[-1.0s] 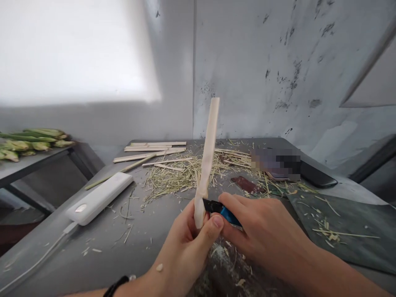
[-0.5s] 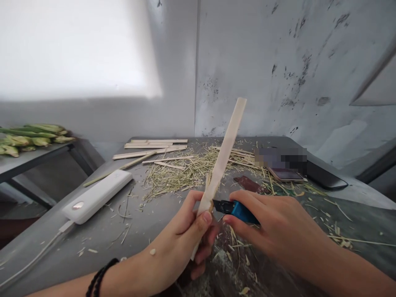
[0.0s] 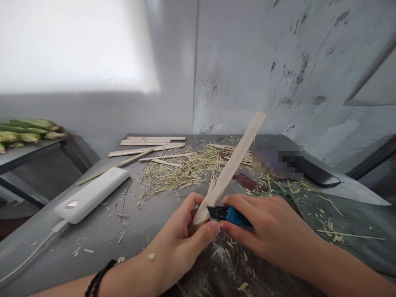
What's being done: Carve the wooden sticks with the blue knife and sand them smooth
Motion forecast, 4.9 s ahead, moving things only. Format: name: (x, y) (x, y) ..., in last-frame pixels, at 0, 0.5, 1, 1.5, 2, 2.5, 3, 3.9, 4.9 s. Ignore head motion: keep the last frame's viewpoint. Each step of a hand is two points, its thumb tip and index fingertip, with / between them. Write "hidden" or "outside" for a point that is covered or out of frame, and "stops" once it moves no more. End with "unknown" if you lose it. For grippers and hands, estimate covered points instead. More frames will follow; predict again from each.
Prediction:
flat bamboo strip: (228, 172) (212, 164) (213, 156) (208, 153) (211, 157) (213, 149) (212, 158) (216, 159) (218, 163)
blue utility knife: (237, 217) (231, 221) (228, 220) (223, 219) (221, 215) (227, 215) (227, 214) (230, 215) (232, 221)
left hand: (219, 220)/(213, 219) (214, 212)/(208, 210) (217, 212)/(211, 205) (214, 203)/(204, 205) (215, 200)/(206, 201) (212, 199)/(207, 205) (216, 202)/(210, 202) (219, 205)/(208, 208) (217, 210)/(212, 211)
right hand: (223, 223)/(223, 210) (222, 227)/(213, 210) (218, 226)/(208, 209) (211, 227)/(204, 206) (209, 219)/(210, 210) (213, 223)/(213, 215) (214, 218)/(214, 213) (218, 218)/(217, 209) (218, 223)/(222, 219)

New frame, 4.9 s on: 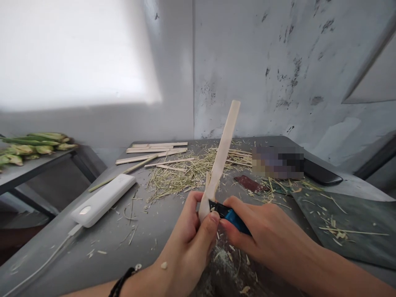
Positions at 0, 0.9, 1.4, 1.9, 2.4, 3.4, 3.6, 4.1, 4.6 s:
flat bamboo strip: (218, 165) (221, 165) (224, 173) (227, 174) (226, 176) (226, 177) (226, 176) (230, 178) (231, 176)
blue utility knife: (235, 219) (246, 206) (237, 212) (236, 217) (235, 215) (235, 217) (233, 215) stops
left hand: (219, 208)/(215, 210) (218, 207)/(213, 217) (218, 213)/(219, 213) (221, 215)/(222, 221) (220, 210)/(219, 224) (222, 210)/(218, 227) (221, 207)/(214, 225) (219, 208)/(210, 229) (220, 204)/(212, 228)
right hand: (221, 221)/(225, 218) (232, 209)/(233, 199) (224, 218)/(230, 214) (227, 218)/(239, 219) (224, 215)/(239, 218) (226, 216)/(240, 220) (224, 216)/(240, 219) (228, 214)/(244, 217) (228, 212)/(244, 217)

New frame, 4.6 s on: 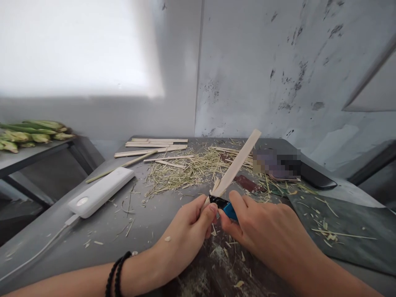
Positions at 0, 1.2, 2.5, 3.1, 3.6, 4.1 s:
flat bamboo strip: (230, 175) (235, 172) (227, 165) (231, 169) (226, 168) (225, 169)
blue utility knife: (231, 211) (233, 211) (238, 209) (240, 216) (234, 213) (233, 208)
left hand: (218, 202)/(209, 225) (221, 202)/(211, 228) (211, 197)/(210, 214) (222, 210)/(215, 217) (219, 205)/(212, 216) (221, 200)/(209, 218)
right hand: (226, 209)/(240, 215) (230, 210)/(242, 219) (222, 214)/(228, 207) (225, 216)/(234, 220) (220, 214)/(236, 218) (223, 207)/(239, 213)

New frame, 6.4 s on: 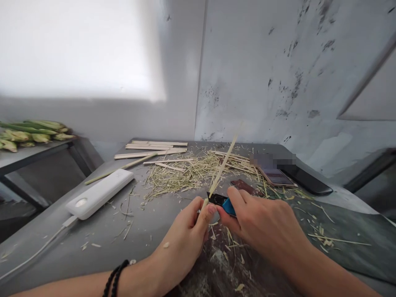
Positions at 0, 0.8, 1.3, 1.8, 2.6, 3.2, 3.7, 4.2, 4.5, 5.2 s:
flat bamboo strip: (217, 178) (231, 169) (233, 170) (232, 172) (222, 179) (221, 178) (218, 184) (218, 179) (214, 180) (208, 163)
blue utility knife: (230, 206) (241, 216) (239, 220) (239, 221) (234, 220) (232, 212) (232, 207) (264, 184) (256, 191) (242, 221)
left hand: (215, 205)/(206, 223) (221, 217)/(210, 232) (224, 221)/(210, 232) (229, 228)/(210, 235) (220, 221)/(209, 235) (218, 212)/(209, 232) (219, 207)/(213, 232) (218, 209)/(210, 231) (217, 215)/(206, 233) (216, 218)/(207, 220)
right hand: (220, 204)/(238, 208) (224, 221)/(236, 220) (223, 225)/(233, 226) (222, 224)/(233, 225) (219, 220)/(231, 220) (218, 212)/(238, 214) (218, 207)/(238, 206) (249, 187)/(254, 182) (241, 193)/(242, 193) (229, 225)/(234, 235)

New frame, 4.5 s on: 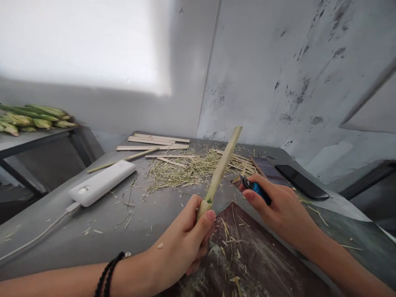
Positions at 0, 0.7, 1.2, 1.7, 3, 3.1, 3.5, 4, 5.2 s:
flat bamboo strip: (217, 177) (212, 160) (216, 171) (227, 163) (222, 175) (221, 177) (223, 177) (226, 180) (228, 176)
blue utility knife: (258, 190) (242, 218) (242, 208) (240, 207) (227, 217) (226, 216) (226, 213) (233, 211) (240, 213)
left hand: (219, 209)/(206, 226) (217, 213)/(208, 214) (212, 203)/(208, 215) (205, 196)/(211, 208) (219, 212)/(211, 221) (217, 209)/(212, 221) (217, 210)/(212, 219) (222, 206)/(212, 223) (220, 204)/(211, 228)
right hand: (244, 191)/(244, 191) (229, 220)/(233, 230) (225, 213)/(226, 205) (224, 214)/(227, 203) (216, 217)/(227, 224) (217, 215)/(230, 224) (223, 214)/(236, 222) (228, 211)/(243, 217) (225, 216)/(242, 216)

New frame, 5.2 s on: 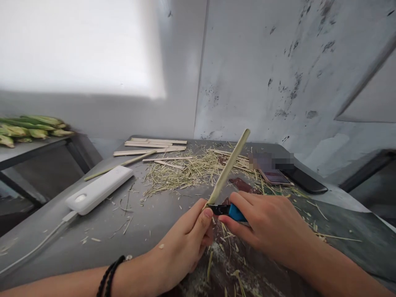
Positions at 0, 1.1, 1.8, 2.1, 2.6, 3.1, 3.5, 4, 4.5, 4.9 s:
flat bamboo strip: (224, 176) (232, 186) (218, 170) (217, 172) (224, 174) (228, 174) (236, 187) (233, 181) stops
blue utility knife: (237, 213) (320, 152) (227, 202) (225, 202) (231, 203) (236, 199) (293, 155) (246, 201) (245, 205) (246, 201)
left hand: (216, 205)/(209, 230) (219, 218)/(218, 240) (213, 208)/(212, 220) (209, 202)/(207, 218) (215, 199)/(209, 223) (217, 199)/(207, 231) (220, 211)/(212, 240) (214, 205)/(220, 226) (215, 206)/(217, 228) (218, 211)/(214, 233)
right hand: (223, 217)/(240, 215) (277, 160)/(303, 159) (215, 209)/(230, 209) (214, 205)/(230, 207) (225, 202)/(237, 206) (225, 202)/(240, 203) (272, 160)/(288, 155) (233, 208)/(243, 200) (231, 212)/(245, 204) (231, 206)/(248, 202)

